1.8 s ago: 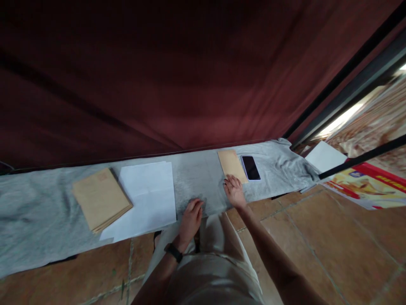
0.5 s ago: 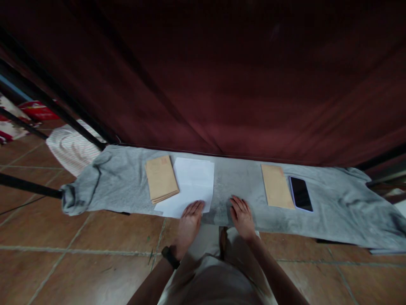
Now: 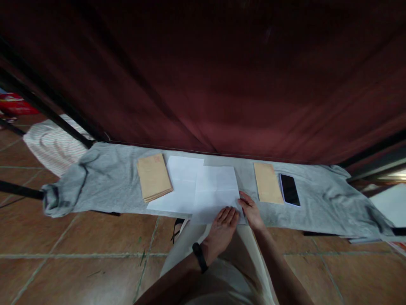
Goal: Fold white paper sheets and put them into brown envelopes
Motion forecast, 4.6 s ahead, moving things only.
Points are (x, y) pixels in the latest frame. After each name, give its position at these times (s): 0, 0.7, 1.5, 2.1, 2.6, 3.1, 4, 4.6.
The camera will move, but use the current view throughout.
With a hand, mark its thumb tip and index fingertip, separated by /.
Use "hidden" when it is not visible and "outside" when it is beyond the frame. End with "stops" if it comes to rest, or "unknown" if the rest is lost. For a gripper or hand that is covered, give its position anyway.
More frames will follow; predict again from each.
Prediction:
white paper sheet: (217, 193) (226, 190) (225, 190) (225, 191) (226, 191) (226, 189) (227, 189) (226, 196)
left hand: (233, 223)/(239, 214) (222, 220)/(229, 210) (222, 184)/(219, 174) (226, 176)/(226, 168) (220, 172)/(218, 164) (233, 211)/(235, 199) (213, 217)/(222, 207) (207, 221)/(219, 219)
right hand: (238, 199)/(238, 194) (246, 196)/(244, 187) (230, 183)/(231, 175) (227, 176)/(227, 170) (231, 175)/(231, 168) (231, 176)/(231, 168) (237, 210)/(235, 198) (251, 222)/(243, 216)

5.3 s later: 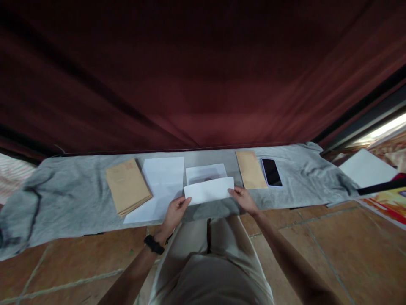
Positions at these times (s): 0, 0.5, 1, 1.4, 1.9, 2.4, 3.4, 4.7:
left hand: (191, 198)/(191, 205) (190, 189)/(188, 191) (190, 182)/(188, 182) (190, 179)/(188, 179) (190, 179)/(188, 179) (191, 179)/(188, 174) (204, 189)/(205, 177) (202, 180)/(195, 171)
right hand: (230, 190)/(226, 192) (226, 184)/(228, 187) (224, 178)/(227, 182) (223, 175)/(226, 178) (223, 174)/(226, 174) (224, 174)/(227, 172) (202, 178)/(201, 172) (216, 179)/(218, 169)

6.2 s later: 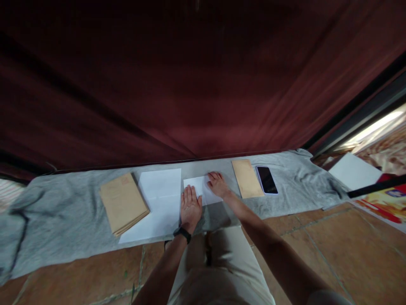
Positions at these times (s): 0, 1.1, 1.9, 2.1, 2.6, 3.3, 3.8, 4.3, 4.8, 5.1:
left hand: (199, 198)/(193, 187) (195, 199)/(194, 189) (206, 216)/(208, 205) (206, 215)/(208, 204) (206, 215)/(208, 204) (206, 216)/(208, 204) (212, 214)/(208, 200) (203, 208)/(202, 199) (203, 212)/(201, 200) (199, 216)/(199, 209)
right hand: (209, 182)/(207, 175) (224, 191)/(223, 195) (205, 200)/(199, 194) (202, 192)/(197, 186) (205, 180)/(203, 171) (220, 201)/(221, 188) (218, 209)/(217, 198) (218, 209)/(217, 198) (220, 213)/(216, 203) (222, 212)/(217, 210)

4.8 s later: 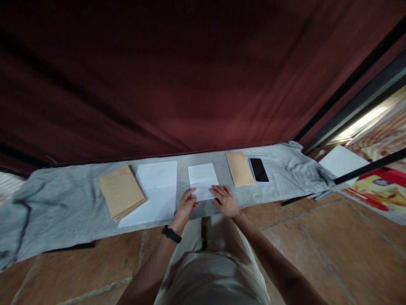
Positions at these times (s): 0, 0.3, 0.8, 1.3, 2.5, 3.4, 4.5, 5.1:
left hand: (198, 198)/(196, 189) (193, 202)/(193, 196) (192, 197)/(194, 196) (191, 188)/(191, 191) (191, 183)/(191, 185) (191, 179)/(190, 180) (191, 178)/(189, 177) (201, 190)/(201, 179)
right hand: (213, 200)/(210, 191) (215, 199)/(211, 198) (215, 194)/(212, 192) (215, 185)/(215, 189) (212, 177)/(216, 179) (212, 172)/(216, 173) (205, 182)/(204, 175) (202, 180)/(201, 174)

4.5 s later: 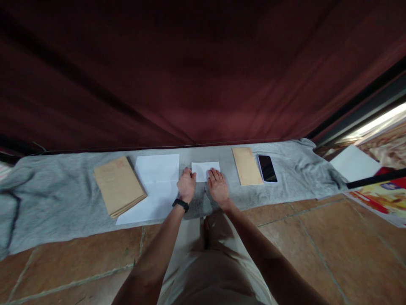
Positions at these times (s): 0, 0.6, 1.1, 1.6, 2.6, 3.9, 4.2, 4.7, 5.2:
white paper sheet: (206, 172) (206, 172) (205, 172) (205, 172) (205, 171) (205, 187) stops
left hand: (194, 174)/(192, 173) (205, 188)/(204, 176) (203, 187)/(202, 175) (199, 175)/(195, 165) (210, 177)/(212, 174) (210, 205)/(209, 191) (211, 205)/(211, 192) (212, 205)/(211, 193) (203, 193)/(202, 181)
right hand: (209, 180)/(209, 171) (206, 178)/(205, 171) (207, 176)/(207, 167) (212, 176)/(215, 166) (228, 174)/(225, 169) (215, 193)/(216, 196) (217, 192)/(218, 196) (218, 188)/(218, 184) (207, 191)/(207, 181)

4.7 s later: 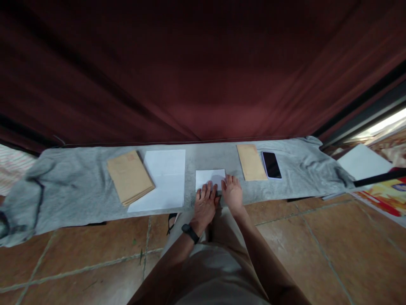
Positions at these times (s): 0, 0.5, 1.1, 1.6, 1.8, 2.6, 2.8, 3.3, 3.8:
left hand: (216, 197)/(215, 186) (208, 186)/(206, 175) (205, 187)/(203, 175) (214, 196)/(209, 182) (214, 197)/(212, 184) (211, 201)/(203, 186) (210, 202)/(201, 187) (223, 204)/(218, 187) (223, 207)/(219, 189)
right hand: (222, 182)/(222, 177) (211, 184)/(211, 175) (220, 183)/(221, 172) (224, 183)/(224, 173) (227, 182)/(226, 173) (223, 197)/(220, 185) (223, 197)/(221, 185) (224, 197)/(221, 185) (215, 189)/(213, 180)

